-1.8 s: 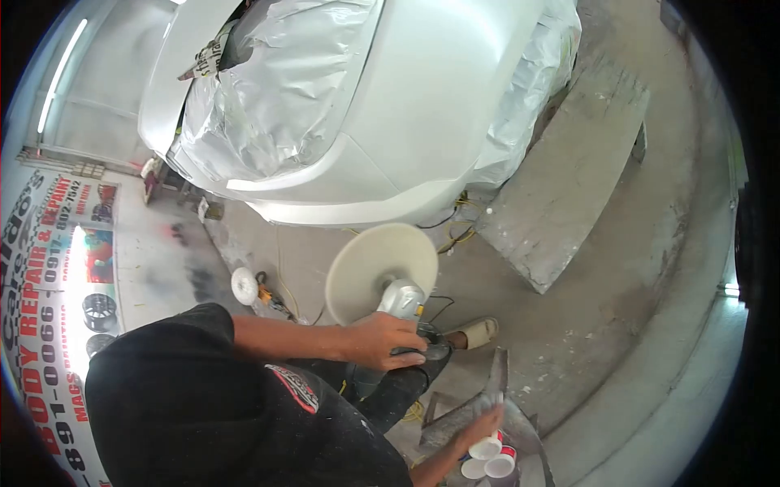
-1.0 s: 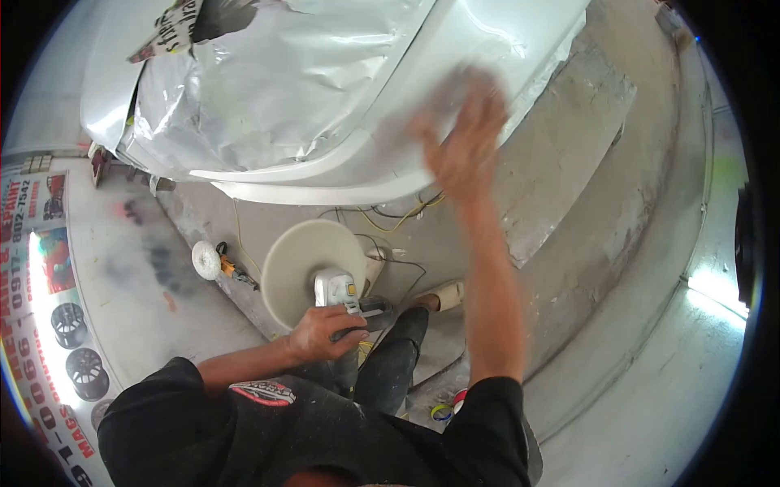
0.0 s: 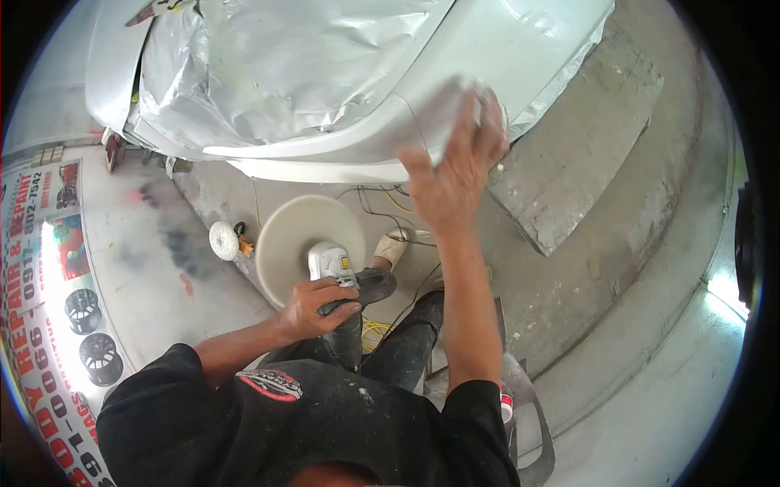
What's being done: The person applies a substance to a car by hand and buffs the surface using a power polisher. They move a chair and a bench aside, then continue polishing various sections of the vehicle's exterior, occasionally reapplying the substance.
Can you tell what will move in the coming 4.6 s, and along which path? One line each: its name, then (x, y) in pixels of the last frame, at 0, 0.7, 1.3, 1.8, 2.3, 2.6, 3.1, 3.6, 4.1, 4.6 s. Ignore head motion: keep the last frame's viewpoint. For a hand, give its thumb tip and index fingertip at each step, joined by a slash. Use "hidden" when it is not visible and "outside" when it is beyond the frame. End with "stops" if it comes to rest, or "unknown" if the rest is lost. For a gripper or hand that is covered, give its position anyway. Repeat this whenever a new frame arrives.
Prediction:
grey power polisher with wool pad: (330, 268) (346, 271) (337, 267) (313, 265) (306, 290) (286, 289) (246, 285) (238, 263) (279, 294) (282, 312)
left hand: (353, 307)/(353, 294) (351, 303)/(353, 290) (355, 304)/(357, 290) (333, 289)/(332, 279) (322, 299)/(318, 291) (305, 301)/(302, 292) (265, 300)/(261, 291) (247, 274)/(246, 267) (261, 280)/(263, 274) (279, 298)/(277, 283)
right hand: (385, 147)/(468, 88) (463, 195)/(454, 185) (446, 189)/(452, 175) (381, 227)/(411, 197) (454, 167)/(507, 146) (431, 174)/(477, 139) (336, 290)/(349, 279) (336, 295)/(374, 271) (401, 295)/(430, 287) (476, 392)/(472, 395)

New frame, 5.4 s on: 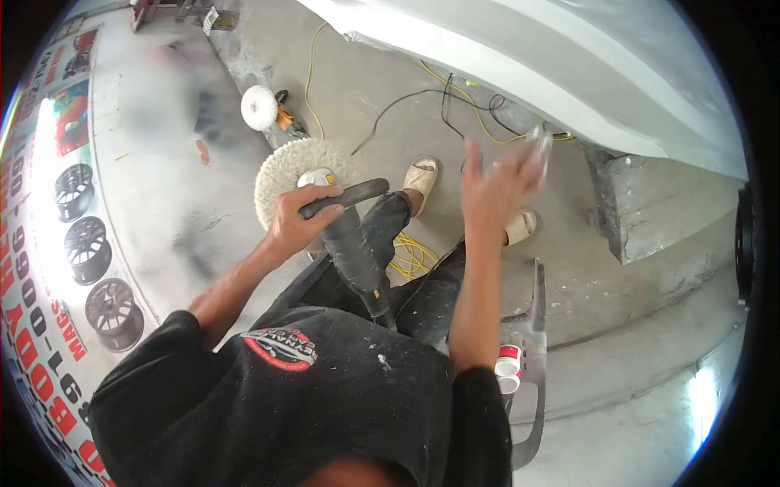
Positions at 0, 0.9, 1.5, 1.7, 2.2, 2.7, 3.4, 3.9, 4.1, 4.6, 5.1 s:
grey power polisher with wool pad: (327, 205) (304, 188) (373, 165) (404, 197) (493, 212) (463, 151) (435, 128) (541, 199) (554, 221) (461, 137) (370, 87)
left hand: (337, 213)/(337, 193) (310, 200)/(309, 184) (366, 194)/(378, 155) (405, 243)/(420, 203) (484, 265)/(488, 247) (452, 188)/(459, 168) (417, 154)/(424, 131) (538, 248)/(551, 234) (550, 265)/(565, 256) (449, 176)/(457, 153) (346, 107)/(348, 88)
right hand: (472, 141)/(539, 135) (355, 79)/(400, 50) (378, 283)/(413, 235) (408, 302)/(429, 260) (459, 304)/(488, 283) (439, 263)/(469, 246) (432, 240)/(454, 222) (491, 291)/(513, 276) (495, 303)/(519, 289) (446, 259)/(476, 236) (401, 207)/(431, 177)

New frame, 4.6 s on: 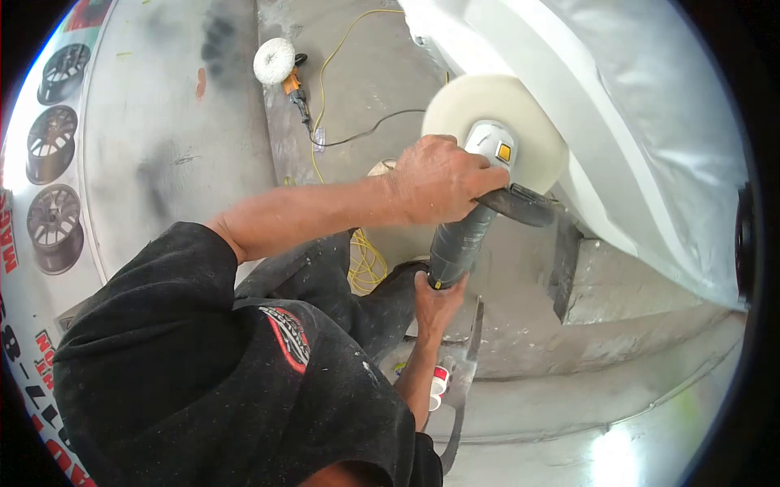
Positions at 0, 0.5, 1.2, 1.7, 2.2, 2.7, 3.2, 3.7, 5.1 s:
grey power polisher with wool pad: (485, 168) (419, 87) (408, 79) (425, 103) (425, 127) (447, 130) (482, 99) (488, 86) (561, 188)
left hand: (470, 198)/(488, 183) (397, 96)/(408, 80) (377, 90)/(382, 70) (394, 115)/(401, 98) (391, 142)/(399, 128) (381, 151)/(402, 119) (447, 115)/(486, 80) (464, 98)/(496, 62) (556, 234)/(596, 211)
right hand: (424, 272)/(456, 259) (398, 209)/(434, 192) (396, 196)/(424, 183) (410, 221)/(438, 208) (412, 241)/(445, 222) (389, 299)/(443, 281) (391, 302)/(441, 287) (394, 318)/(456, 299) (426, 356)/(468, 338)

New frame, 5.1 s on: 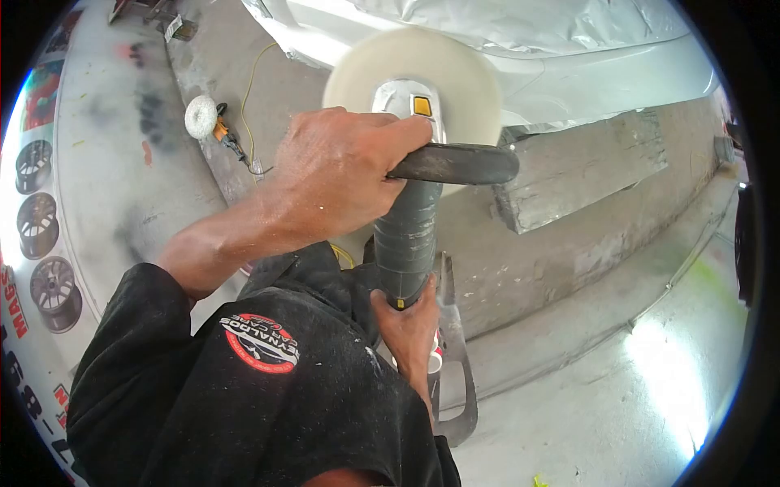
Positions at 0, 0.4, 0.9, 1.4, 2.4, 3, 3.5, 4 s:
grey power polisher with wool pad: (409, 140) (437, 151) (360, 121) (272, 71) (369, 143) (446, 175) (505, 183) (468, 186)
left hand: (391, 169)/(407, 145) (429, 195)/(445, 169) (339, 160)/(346, 133) (245, 88)/(254, 60) (367, 199)/(380, 188) (461, 252)/(471, 250) (511, 256)/(521, 253) (476, 256)/(495, 253)
right hand: (380, 291)/(410, 270) (394, 301)/(428, 282) (348, 275)/(382, 255) (276, 214)/(310, 194) (357, 216)/(375, 200) (376, 241)/(394, 218) (396, 241)/(409, 222) (362, 247)/(369, 227)

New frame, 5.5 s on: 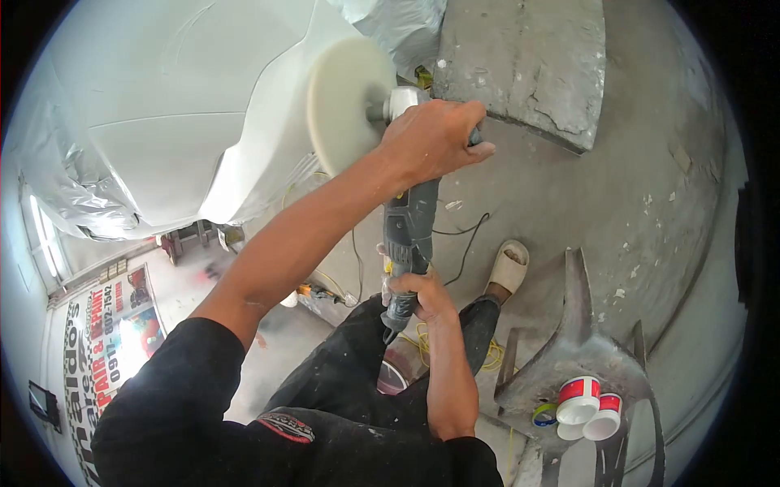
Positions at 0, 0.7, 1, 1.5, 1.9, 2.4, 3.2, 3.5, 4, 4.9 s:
grey power polisher with wool pad: (402, 140) (404, 120) (359, 65) hidden outside (251, 149) (315, 192) (363, 185) (345, 210) (300, 233)
left hand: (489, 150)/(467, 126) (500, 122)/(471, 98) (507, 48)/(451, 23) unknown
right hand: (393, 285)/(384, 250) (406, 276)/(395, 245) (385, 292)/(381, 241) (311, 188)/(321, 107) (350, 295)/(351, 225) (318, 361)/(336, 324) (329, 363)/(338, 336) (357, 335)/(351, 301) (319, 328)/(318, 296) (300, 337)/(325, 323)

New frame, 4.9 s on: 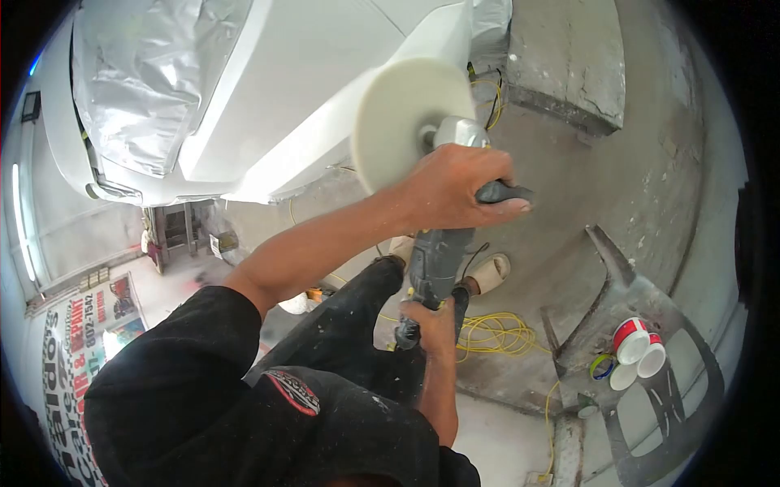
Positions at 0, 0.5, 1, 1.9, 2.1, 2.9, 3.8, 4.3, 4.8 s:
grey power polisher with wool pad: (445, 164) (402, 193) (467, 122) outside outside hidden hidden hidden hidden
left hand: (518, 211)/(498, 188) (435, 245)/(419, 223) (548, 158)/(520, 130) (640, 13)/outside unknown
right hand: (403, 302)/(421, 288) (378, 324)/(390, 314) (452, 297)/(465, 284) (439, 287)/(449, 253) (446, 294)/(457, 256) (533, 224)/(517, 129) unknown

